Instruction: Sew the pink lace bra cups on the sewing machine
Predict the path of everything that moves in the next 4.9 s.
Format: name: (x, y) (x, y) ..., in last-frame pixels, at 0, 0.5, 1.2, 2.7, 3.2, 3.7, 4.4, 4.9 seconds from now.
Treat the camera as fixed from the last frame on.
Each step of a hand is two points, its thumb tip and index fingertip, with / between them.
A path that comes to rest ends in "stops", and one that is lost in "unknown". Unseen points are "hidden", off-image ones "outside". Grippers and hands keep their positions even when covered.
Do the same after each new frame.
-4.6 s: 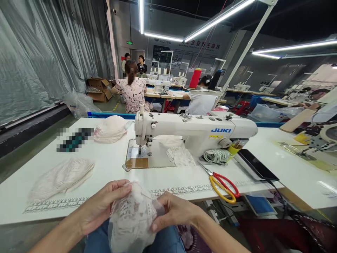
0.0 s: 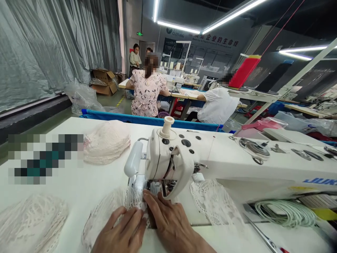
pale pink lace bra cup: (113, 214) (119, 194) (122, 183) hidden hidden hidden hidden hidden
pale pink lace bra cup: (216, 204) (216, 204) (216, 204) (217, 205) outside outside outside outside
left hand: (136, 230)/(146, 224) (140, 199)/(146, 203) (139, 194)/(151, 194) (169, 198)/(172, 188) outside (145, 252)/(141, 213) (135, 246)/(139, 234) outside
right hand: (158, 211)/(145, 196) (160, 212)/(152, 211) (158, 204)/(151, 201) (191, 207)/(201, 205) unknown

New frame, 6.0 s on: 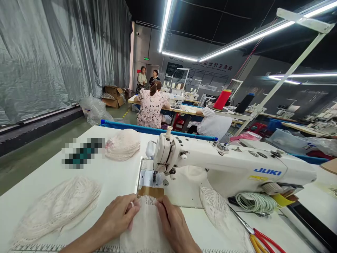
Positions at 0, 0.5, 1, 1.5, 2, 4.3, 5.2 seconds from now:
pale pink lace bra cup: (145, 226) (144, 221) (141, 218) (153, 198) (156, 191) (161, 195) (154, 183)
left hand: (138, 204)/(138, 212) (135, 200)/(135, 206) (135, 198)/(142, 197) unknown
right hand: (158, 201)/(157, 208) (157, 204)/(157, 206) (146, 211)/(145, 206) (157, 192)/(157, 182) (160, 195)/(160, 186) (164, 196)/(164, 202) (166, 191)/(161, 198)

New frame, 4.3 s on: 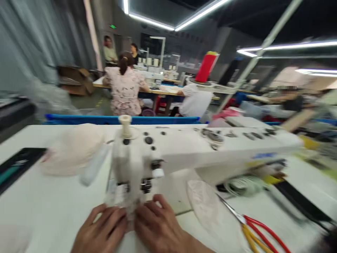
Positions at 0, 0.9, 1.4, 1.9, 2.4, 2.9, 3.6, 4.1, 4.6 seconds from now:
pale pink lace bra cup: (130, 218) (118, 204) (117, 201) (114, 195) (112, 184) (113, 184) (103, 194) outside outside
right hand: (133, 222)/(135, 225) (135, 214)/(130, 223) (135, 215)/(132, 227) (130, 218)/(128, 210) (124, 238)/(125, 192) (130, 219)/(128, 201) (120, 252)/(126, 203) (124, 252)/(122, 250) (125, 251)/(120, 250)

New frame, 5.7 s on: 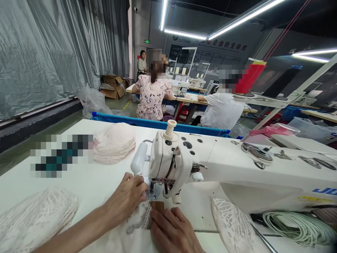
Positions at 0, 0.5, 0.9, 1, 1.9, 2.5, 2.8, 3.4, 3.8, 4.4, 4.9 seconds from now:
pale pink lace bra cup: (124, 228) (121, 206) (120, 198) (124, 194) (126, 183) (128, 176) (127, 179) outside hidden hidden hidden
left hand: (141, 191)/(145, 197) (137, 207)/(148, 203) unknown
right hand: (157, 225)/(153, 226) (157, 222)/(153, 224) (154, 219)/(150, 209) (153, 221)/(151, 204) (156, 221)/(150, 204) (152, 229)/(151, 203) (151, 230)/(151, 205) outside unknown

